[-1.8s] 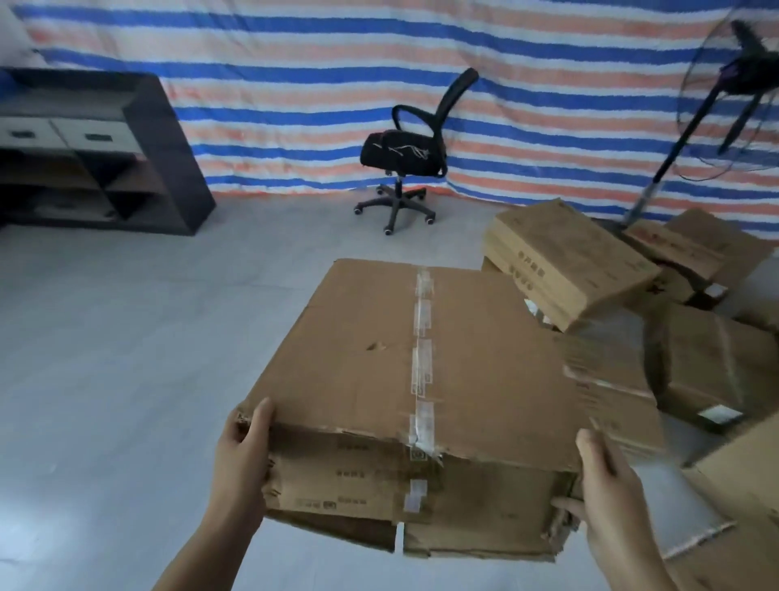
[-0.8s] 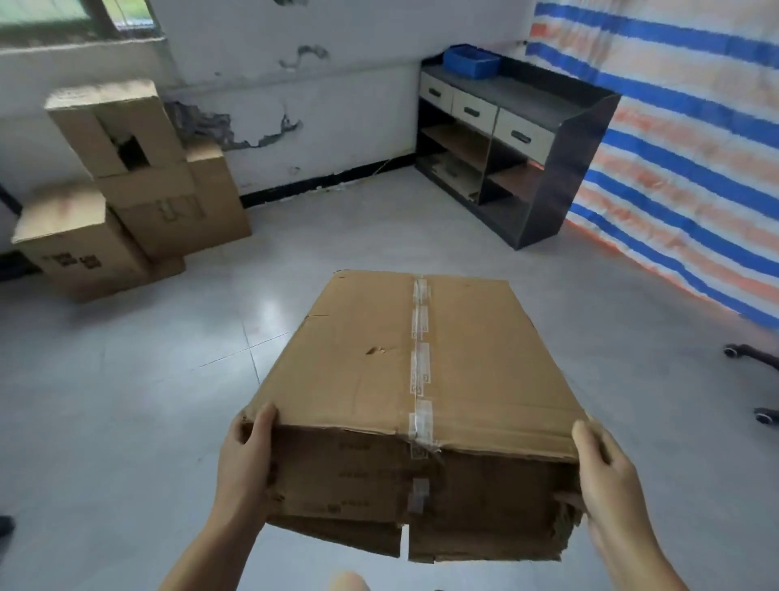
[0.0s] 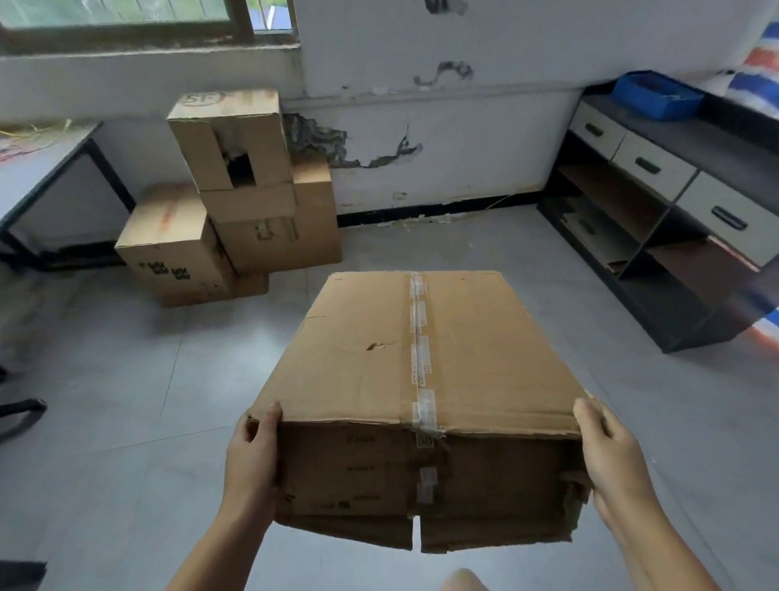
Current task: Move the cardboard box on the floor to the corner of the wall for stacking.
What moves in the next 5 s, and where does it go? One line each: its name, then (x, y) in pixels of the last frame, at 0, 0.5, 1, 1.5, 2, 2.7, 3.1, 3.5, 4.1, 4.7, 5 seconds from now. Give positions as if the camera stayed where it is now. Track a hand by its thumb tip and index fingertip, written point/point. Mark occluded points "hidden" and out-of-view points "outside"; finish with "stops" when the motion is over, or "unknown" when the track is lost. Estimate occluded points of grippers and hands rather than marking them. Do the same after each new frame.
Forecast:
plain taped cardboard box: (422, 400) (436, 249) (411, 181) (403, 156) (392, 183) (376, 223) (372, 231) (375, 205) stops
left hand: (271, 399)/(272, 402) (347, 233)/(350, 244) (346, 167)/(347, 176) (352, 144)/(352, 152) (352, 185)/(349, 194) (350, 246)/(347, 249) (346, 257)/(343, 260) (354, 216)/(347, 219) (391, 108)/(389, 108) (398, 89)/(399, 88) (397, 102)/(403, 97)
right hand: (582, 396)/(585, 386) (533, 225)/(537, 229) (477, 153)/(483, 159) (452, 135)/(456, 141) (433, 171)/(436, 173) (415, 232)/(417, 230) (412, 245)/(414, 240) (399, 200)/(404, 201) (426, 110)/(422, 118) (442, 96)/(453, 99) (430, 128)/(445, 117)

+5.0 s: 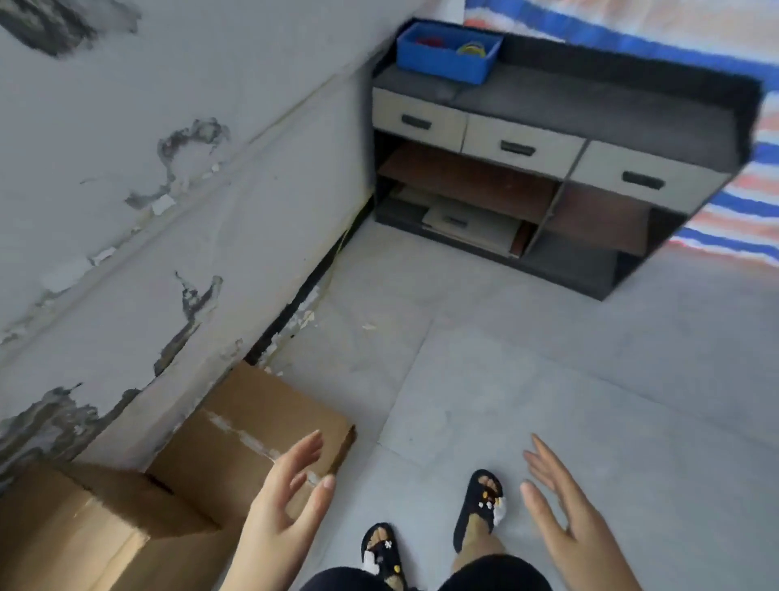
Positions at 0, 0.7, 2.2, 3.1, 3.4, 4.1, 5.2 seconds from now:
left hand: (337, 481)/(326, 436) outside unknown

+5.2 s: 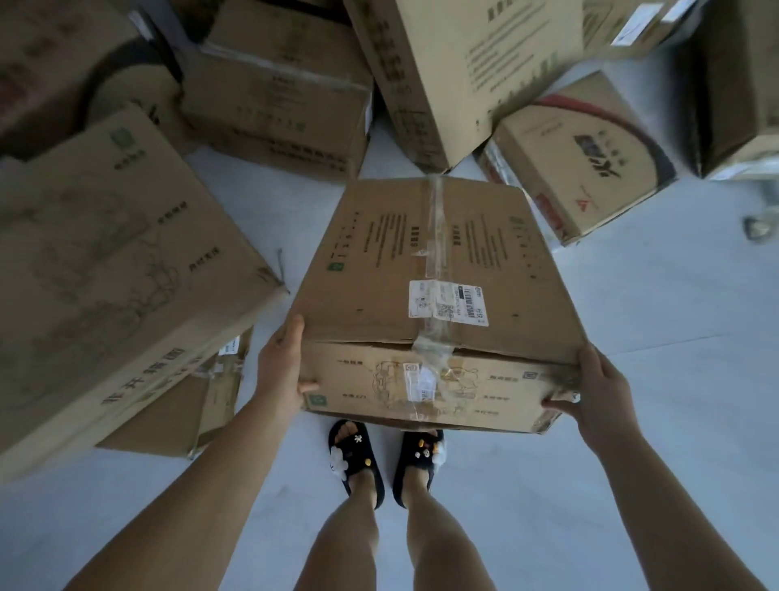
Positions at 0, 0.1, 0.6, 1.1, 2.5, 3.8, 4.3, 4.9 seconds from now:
taped cardboard box with white label and green logos: (433, 299) (441, 296) (380, 233) (443, 389) hidden hidden hidden hidden
left hand: (296, 313)/(298, 320) (273, 320)/(274, 328) outside unknown
right hand: (582, 347)/(563, 342) (625, 359)/(598, 350) outside unknown

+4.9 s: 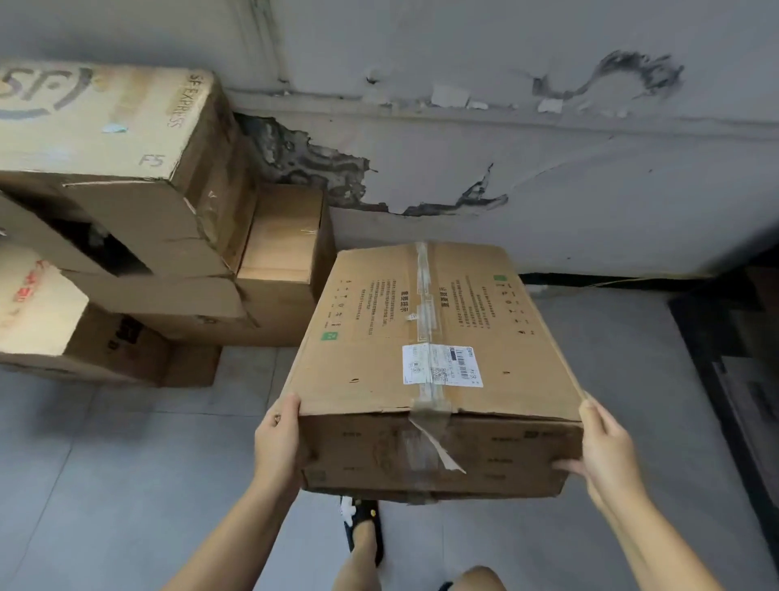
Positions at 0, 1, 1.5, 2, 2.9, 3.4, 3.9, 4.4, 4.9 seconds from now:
taped cardboard box with white label and green logos: (428, 366) (391, 286) (385, 284) (385, 284) (385, 284) (385, 284) hidden hidden hidden
left hand: (292, 392)/(299, 390) (323, 341)/(329, 335) (321, 335)/(309, 334) (330, 364)/(326, 343) (362, 514)/(402, 502) outside unknown
right hand: (587, 403)/(579, 390) (445, 346)/(455, 338) (441, 343)/(456, 335) (470, 370)/(470, 337) outside unknown

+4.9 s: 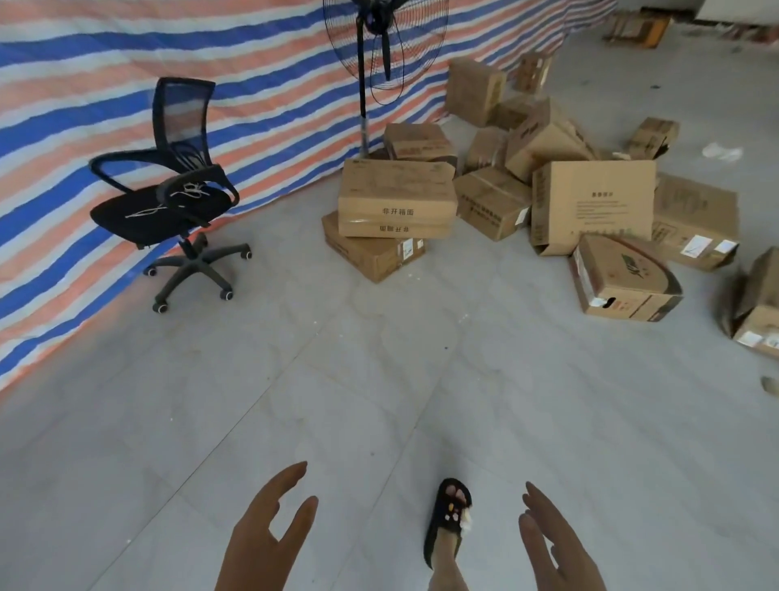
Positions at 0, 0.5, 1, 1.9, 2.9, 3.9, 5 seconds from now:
flat cardboard box with cartoon line drawing: (397, 197) (397, 197) (397, 197) (397, 197) (397, 197) (412, 165) (419, 194)
left hand: (315, 505)/(317, 466) (418, 275)/(411, 245) (424, 160)/(422, 148) (486, 117)/(482, 112) (446, 185)/(443, 197) (449, 152)/(447, 163) (538, 147)/(536, 164)
right hand: (509, 510)/(524, 484) (524, 274)/(532, 232) (503, 166)/(504, 141) (538, 96)/(531, 106) (441, 153)/(437, 153) (435, 116)/(434, 122) (426, 102)/(419, 119)

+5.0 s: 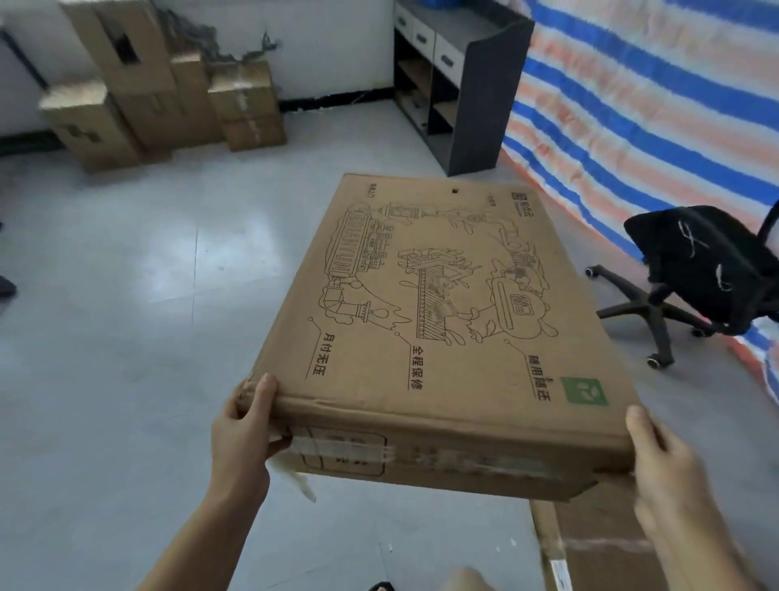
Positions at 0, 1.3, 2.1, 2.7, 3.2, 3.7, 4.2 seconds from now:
flat cardboard box with cartoon line drawing: (438, 323) (255, 109) (247, 56) (235, 41) (237, 48) (238, 64) (240, 66)
left hand: (271, 374)/(269, 374) (147, 79)/(152, 90) (171, 23)/(175, 25) (167, 3)/(170, 10) (184, 19)/(184, 22) (192, 52)/(192, 58) (192, 49)/(186, 54)
right hand: (631, 396)/(618, 404) (312, 65)/(316, 76) (286, 15)/(286, 23) outside/(268, 5) (267, 17)/(271, 21) (269, 52)/(271, 53) (258, 46)/(266, 46)

